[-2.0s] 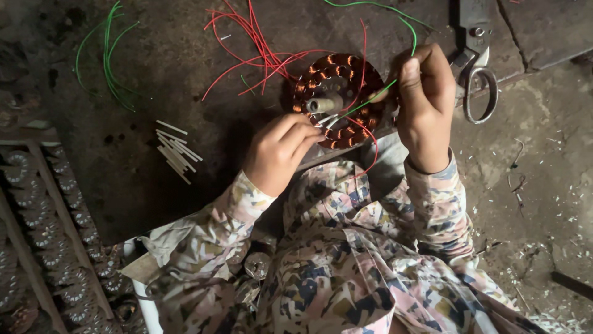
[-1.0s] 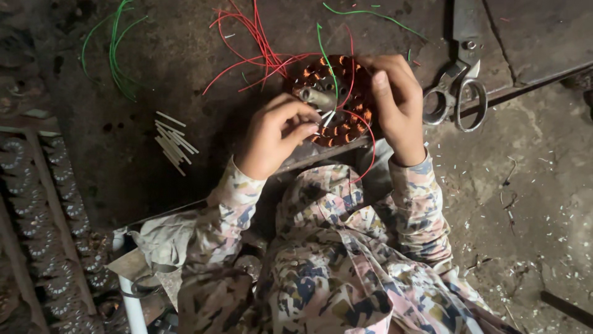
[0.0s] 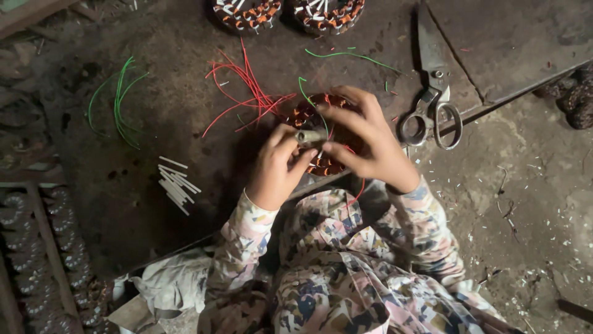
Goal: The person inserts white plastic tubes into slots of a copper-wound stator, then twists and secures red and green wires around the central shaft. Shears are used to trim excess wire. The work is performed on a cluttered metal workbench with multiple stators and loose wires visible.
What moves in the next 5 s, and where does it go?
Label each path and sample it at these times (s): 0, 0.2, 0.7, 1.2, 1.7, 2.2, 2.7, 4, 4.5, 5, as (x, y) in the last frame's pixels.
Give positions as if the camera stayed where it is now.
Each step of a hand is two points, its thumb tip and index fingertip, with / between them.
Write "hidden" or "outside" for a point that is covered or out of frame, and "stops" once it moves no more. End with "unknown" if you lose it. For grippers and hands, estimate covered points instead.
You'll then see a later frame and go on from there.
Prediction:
copper-wound stator with shaft and lead wires: (324, 133) (321, 135) (319, 132) (321, 134) (325, 134) (344, 139) stops
large metal shears: (436, 80) (436, 80) (436, 80) (436, 80) (436, 80) (458, 77) (469, 103) (415, 42) (416, 68) (427, 88)
left hand: (313, 152)/(308, 139) (312, 151)/(307, 143) (308, 151)/(305, 138) (330, 149)/(328, 136) (320, 126)/(324, 115) (323, 64)/(330, 46) (326, 48)/(330, 39) (319, 69)/(315, 54) (321, 81)/(318, 68) (339, 97)/(341, 85)
right hand: (327, 148)/(326, 109) (332, 155)/(326, 122) (347, 158)/(332, 129) (354, 168)/(340, 147) (435, 102)/(449, 80) (432, 126)/(465, 116) (472, 131)/(473, 141) (440, 109)/(472, 51) (476, 122)/(481, 85) (479, 146)/(493, 96)

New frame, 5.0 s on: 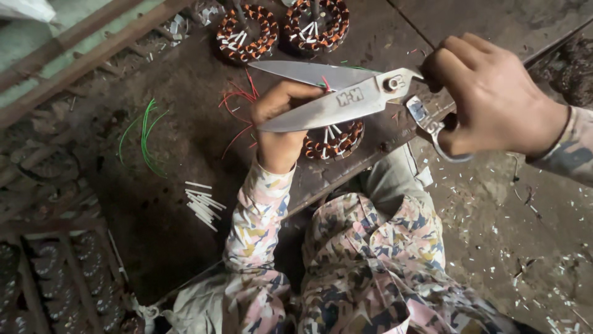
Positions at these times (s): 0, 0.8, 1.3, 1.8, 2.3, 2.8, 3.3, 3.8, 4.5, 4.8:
large metal shears: (393, 84) (423, 56) (392, 74) (378, 77) (386, 83) (386, 85) (442, 49) (407, 98) (383, 89) (386, 89)
left hand: (320, 104)/(319, 94) (312, 89)/(311, 81) (318, 97)/(316, 80) (316, 99)/(316, 92) (317, 105)/(316, 98) (321, 112)/(321, 106) (314, 103)/(311, 92) (321, 107)/(315, 95) (319, 112)/(321, 101) (321, 113)/(321, 105)
right hand: (450, 121)/(444, 75) (450, 112)/(458, 77) (447, 115)/(443, 74) (432, 113)/(425, 69) (437, 114)/(435, 76) (438, 103)/(431, 76) (457, 104)/(481, 48) (444, 126)/(461, 72) (441, 111)/(429, 66) (438, 109)/(430, 71)

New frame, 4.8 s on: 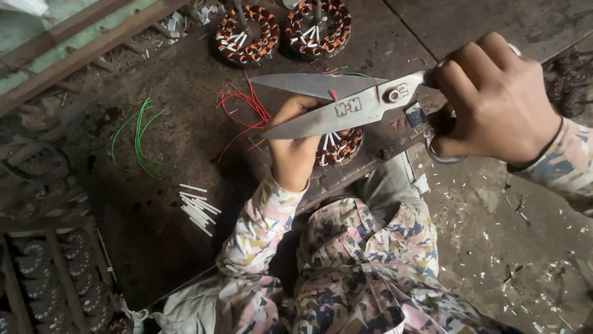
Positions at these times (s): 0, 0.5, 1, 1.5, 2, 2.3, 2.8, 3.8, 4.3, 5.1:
large metal shears: (394, 95) (441, 32) (444, 88) (416, 82) hidden hidden hidden (410, 96) stops
left hand: (327, 115)/(328, 107) (328, 106)/(326, 94) (332, 106)/(335, 95) (335, 115)/(342, 106) (333, 121)/(339, 115) (333, 121)/(339, 113) (342, 121)/(349, 117) (368, 154)/(370, 142) (375, 165)/(374, 155) (376, 165)/(379, 154)
right hand: (445, 116)/(440, 79) (458, 80)/(471, 60) (457, 114)/(475, 117) (414, 108)/(412, 74) (360, 115)/(361, 100) (353, 104)/(370, 98) (366, 119)/(371, 103) (395, 159)/(394, 144) (392, 169)/(405, 154) (398, 175)/(409, 159)

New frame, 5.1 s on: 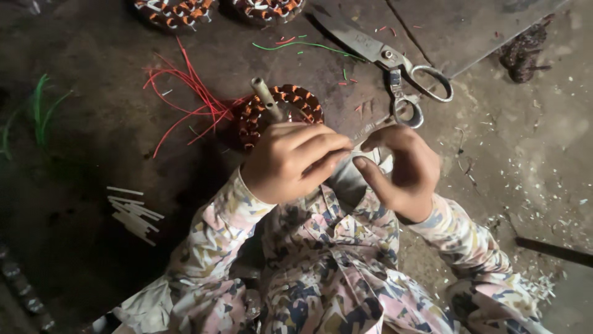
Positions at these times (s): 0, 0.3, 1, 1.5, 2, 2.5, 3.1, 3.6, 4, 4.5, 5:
long single green wire: (308, 44) (308, 44) (308, 44) (308, 44) (308, 44) (271, 50) (391, 75) (386, 104) (335, 109) (228, 155) hidden
left hand: (339, 153)/(344, 142) (340, 157)/(343, 147) (339, 164)/(338, 154) (337, 164)/(342, 148) (337, 162)/(342, 152) (255, 102)/(244, 86) (319, 143)/(308, 119) (300, 121)/(292, 114) (283, 120)/(274, 114) (287, 139)/(272, 134) (211, 97)/(224, 124)
right hand: (362, 158)/(376, 141) (363, 149)/(367, 147) (364, 163)/(360, 157) (349, 181)/(352, 168) (360, 163)/(358, 156) (309, 58)/(314, 41) (425, 70)/(425, 73) (426, 91)/(428, 89) (439, 93)/(430, 102) (329, 165)/(335, 159) (348, 68)/(332, 63)

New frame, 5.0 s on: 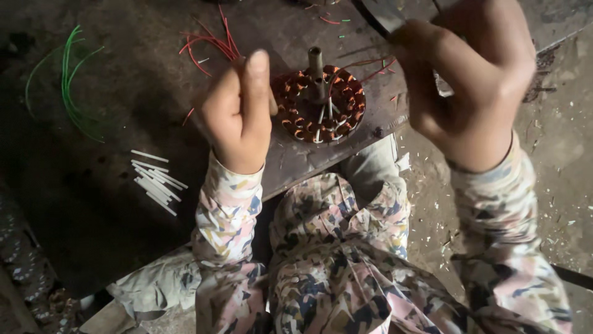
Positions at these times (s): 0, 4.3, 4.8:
copper-wound stator with shaft and lead wires: (322, 104) (325, 108) (342, 102)
left hand: (262, 61)/(266, 94) (318, 70)/(306, 72) (322, 98)/(319, 92)

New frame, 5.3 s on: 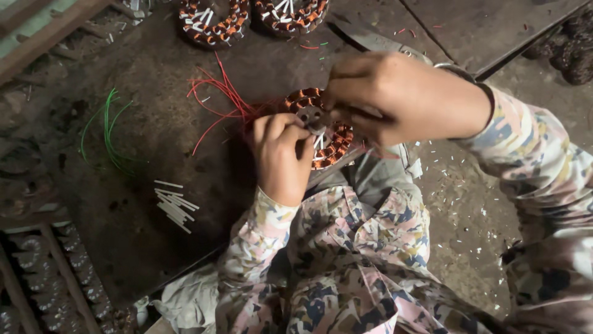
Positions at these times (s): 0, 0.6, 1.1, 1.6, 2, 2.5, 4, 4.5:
copper-wound stator with shaft and lead wires: (315, 128) (297, 130) (296, 124) (298, 122) (299, 122) (304, 119) (309, 119) (308, 122)
long single green wire: hidden hidden (302, 147) (307, 163) (308, 168) (338, 157) (348, 144) (348, 150)
left hand: (311, 139)/(305, 134) (297, 154)/(291, 145) (286, 157)/(279, 147) (285, 154)/(278, 148) (291, 156)/(282, 148) (297, 158)/(288, 154) (285, 154)/(292, 133) (292, 157)/(289, 151)
right hand: (351, 122)/(338, 110) (322, 157)/(301, 132) (383, 140)/(368, 125) (325, 164)/(323, 154) (320, 158)/(325, 154) (316, 162)/(310, 146) (311, 156)/(306, 138) (307, 156)/(302, 138)

